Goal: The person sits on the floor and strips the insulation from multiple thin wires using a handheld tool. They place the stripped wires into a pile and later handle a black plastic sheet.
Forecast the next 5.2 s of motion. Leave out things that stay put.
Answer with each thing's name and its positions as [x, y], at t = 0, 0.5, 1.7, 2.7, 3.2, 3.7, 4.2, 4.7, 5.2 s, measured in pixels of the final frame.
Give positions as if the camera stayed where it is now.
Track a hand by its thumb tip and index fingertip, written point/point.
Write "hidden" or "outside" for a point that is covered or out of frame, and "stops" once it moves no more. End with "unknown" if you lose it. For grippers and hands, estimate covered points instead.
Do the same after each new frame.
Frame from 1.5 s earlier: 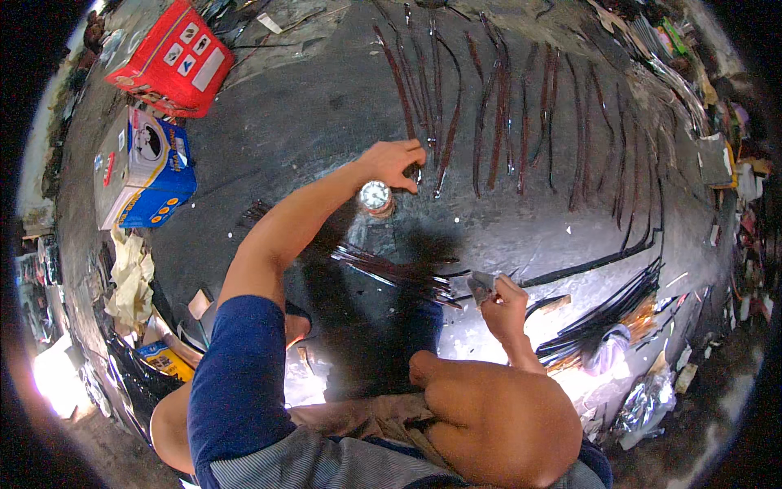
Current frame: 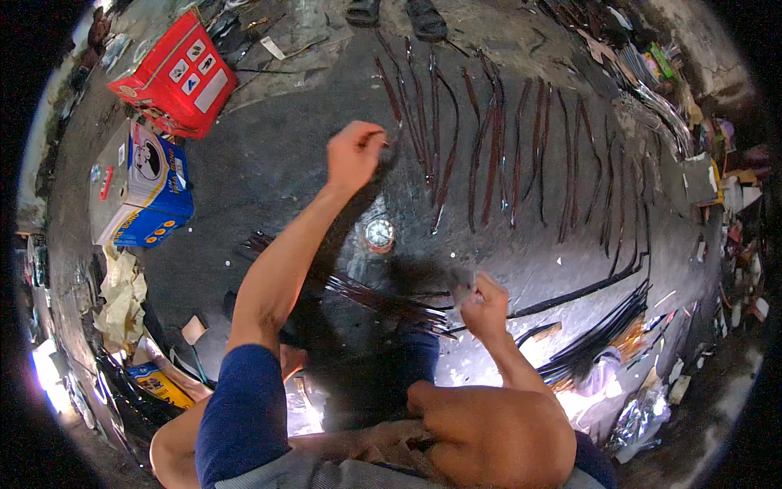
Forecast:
thin dark brown strip: [391, 98] [325, 222] [304, 246] hidden hidden hidden hidden hidden hidden
thin dark brown strip: [408, 116] [408, 116] [408, 116] [403, 100] [386, 118] [343, 207] [336, 214] [307, 263] [294, 285]
left hand: [381, 137]/[382, 133] [321, 242]/[312, 234] [185, 201]/[191, 201] [415, 156]/[417, 152] [383, 143]/[376, 140] [328, 213]/[321, 198] [319, 225]/[313, 216] [288, 232]/[289, 224] [161, 202]/[166, 200]
right hand: [463, 299]/[466, 289] [337, 269]/[337, 243] [403, 298]/[399, 289] [495, 318]/[498, 316] [479, 289]/[483, 286] [342, 238]/[332, 191] [341, 254]/[339, 227] [356, 263]/[357, 255] [451, 312]/[455, 307]

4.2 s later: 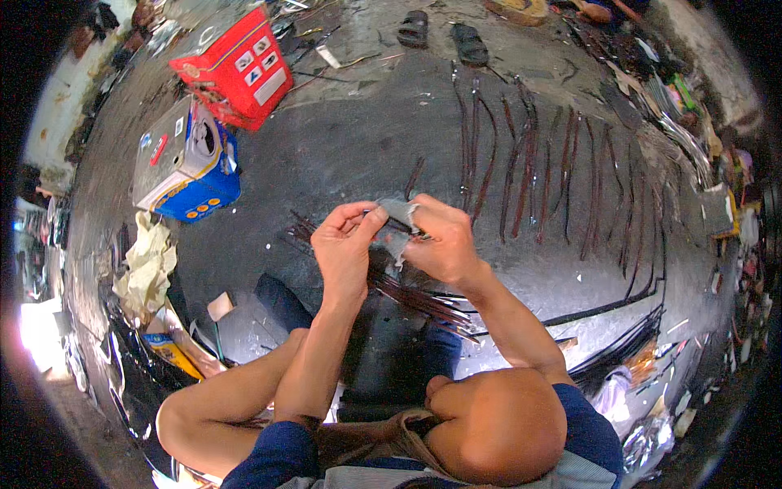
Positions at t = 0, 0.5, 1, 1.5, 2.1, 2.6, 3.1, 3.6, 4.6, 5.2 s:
thin dark brown strip: [407, 196] [389, 223] [361, 251] hidden hidden hidden hidden hidden hidden hidden
thin dark brown strip: [464, 134] [464, 134] [464, 134] [464, 134] [462, 131] [445, 139] [515, 121] [316, 141] [433, 163] [441, 200]
thin dark brown strip: [475, 141] [475, 141] [475, 141] [475, 141] [475, 134] [454, 134] [526, 117] [495, 245] [503, 293] [484, 297]
left hand: [382, 212]/[376, 205] [362, 207]/[364, 201] [228, 175]/[232, 174] [363, 187]/[363, 172] [458, 182]/[471, 176] [448, 179]/[449, 173] [518, 139]/[512, 135] [238, 94]/[250, 85] [437, 174]/[434, 163] [429, 186]/[428, 181]
right hand: [397, 239]/[399, 215] [413, 244]/[417, 234] [483, 307]/[487, 302] [509, 344]/[516, 345] [512, 321]/[513, 321] [511, 282]/[512, 277] [534, 108]/[526, 91] [643, 216]/[631, 233] [477, 222]/[491, 183] [448, 210]/[447, 189]

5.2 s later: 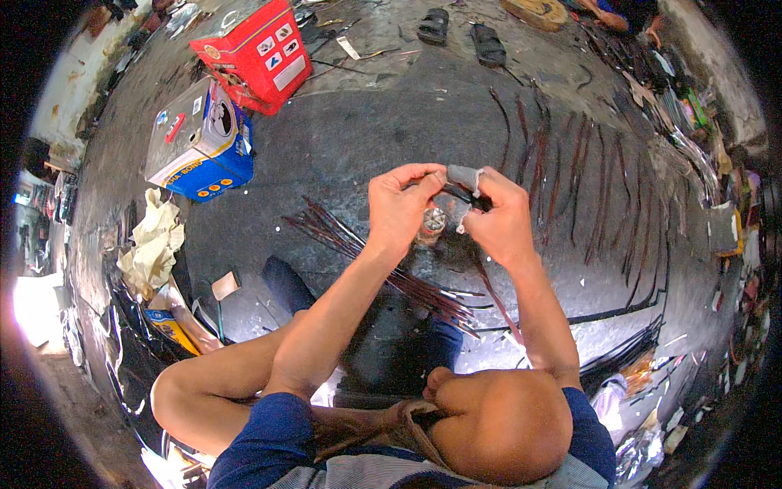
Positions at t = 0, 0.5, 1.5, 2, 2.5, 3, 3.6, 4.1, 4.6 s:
thin dark brown strip: [455, 191] [458, 204] [405, 206] [374, 271] hidden hidden hidden hidden hidden
thin dark brown strip: [491, 287] [480, 287] [504, 318] [501, 297] [478, 260] [488, 256] [485, 235] stops
left hand: [444, 178]/[443, 173] [445, 191]/[443, 189] [298, 143]/[301, 143] [269, 214]/[269, 221] [440, 270]/[438, 263] [477, 250]/[476, 251] [466, 217]/[463, 215] [467, 219]/[469, 214] [463, 223]/[466, 216]
right hand: [460, 202]/[461, 181] [457, 214]/[460, 195] [483, 270]/[487, 258] [496, 335]/[503, 334] [473, 265]/[486, 250] [478, 269]/[485, 245] [475, 246]/[485, 237] [477, 243]/[485, 226] [474, 249]/[487, 237]

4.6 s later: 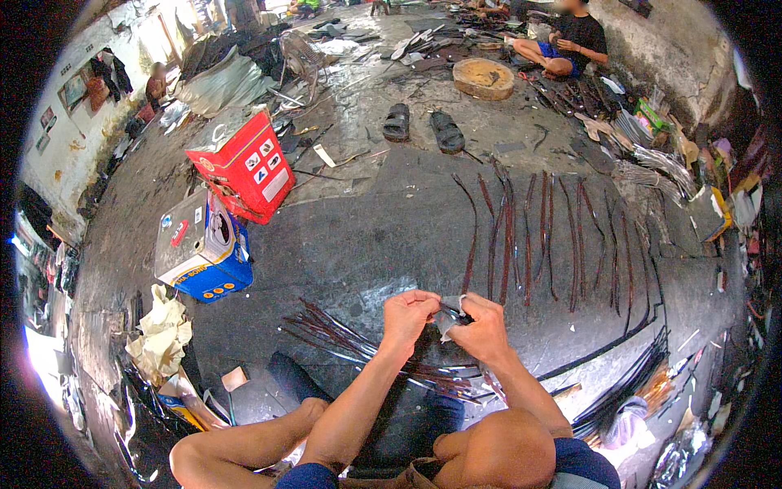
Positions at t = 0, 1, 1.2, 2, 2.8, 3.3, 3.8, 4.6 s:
thin dark brown strip: [451, 311] [420, 324] [390, 351] hidden hidden hidden hidden hidden
thin dark brown strip: [474, 235] [474, 235] [474, 235] [474, 235] [477, 235] [477, 238] [469, 280] [456, 285]
left hand: [436, 305]/[439, 298] [352, 274]/[355, 276] [303, 286]/[307, 291] [464, 324]/[456, 311] [456, 311]/[454, 297] [474, 311]/[472, 299] [462, 320]/[461, 312] [444, 318]/[442, 311]
right hand: [449, 325]/[459, 312] [455, 352]/[457, 344] [467, 390]/[471, 386] [499, 381]/[508, 383] [502, 366]/[509, 369] [500, 345]/[508, 333] [457, 340]/[461, 317] [458, 331]/[462, 322]

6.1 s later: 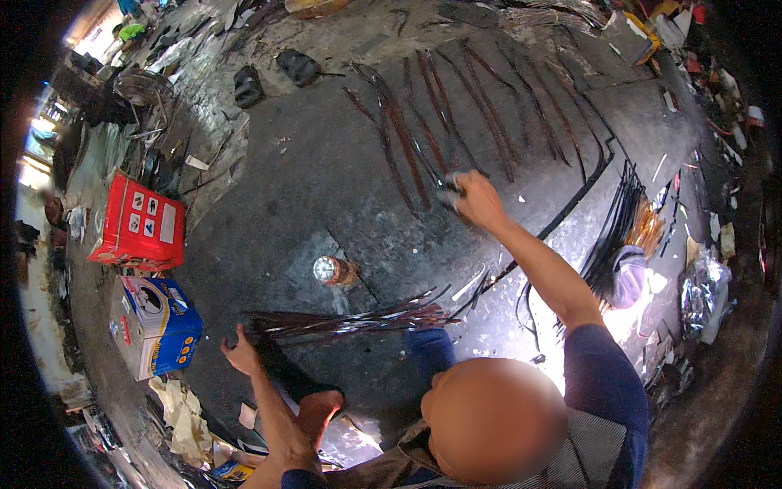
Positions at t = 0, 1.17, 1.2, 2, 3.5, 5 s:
thin dark brown strip: [415, 141] [331, 232] [326, 241] [273, 239] [216, 229] [327, 260]
thin dark brown strip: [423, 137] [368, 185] [362, 190] [362, 274] [503, 275] [471, 296]
left hand: [241, 329]/[225, 337] [426, 322]/[381, 318] [414, 325]/[371, 321] [106, 210]/[107, 172] [155, 195]/[151, 194] [318, 255]/[312, 242]
right hand: [454, 200]/[462, 188] [428, 342]/[400, 321] [423, 347]/[396, 326] [359, 216]/[340, 181] [578, 242]/[594, 238] [342, 264]/[337, 247]

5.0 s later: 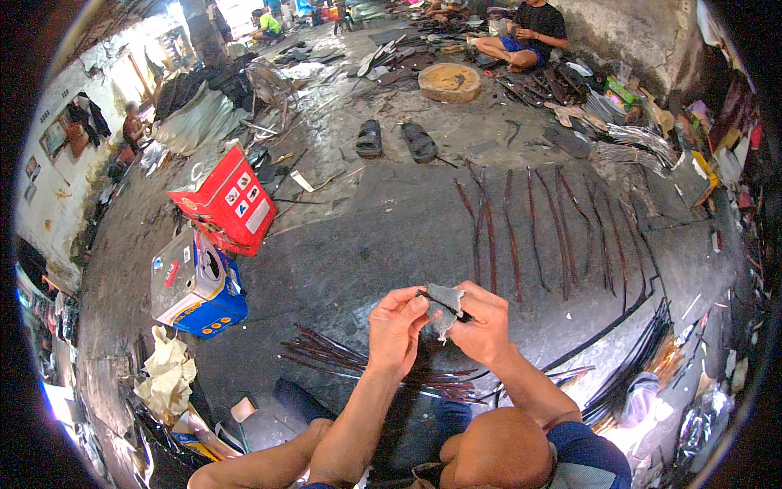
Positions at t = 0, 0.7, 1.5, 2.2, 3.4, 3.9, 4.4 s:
thin dark brown strip: [440, 303] [406, 312] [368, 380] hidden hidden hidden hidden
thin dark brown strip: [538, 381] [538, 381] [538, 381] [513, 364] [472, 337] [475, 331] [456, 335]
left hand: [421, 300]/[419, 290] [355, 287]/[354, 285] [261, 338]/[262, 341] [502, 391]/[491, 359] [434, 345]/[431, 345] [419, 346]/[417, 343] [291, 316]/[296, 319]
right hand: [440, 313]/[443, 299] [445, 335]/[445, 325] [519, 410]/[525, 408] [509, 378]/[503, 376] [451, 365]/[463, 361] [443, 369]/[453, 361] [466, 393]/[468, 383]

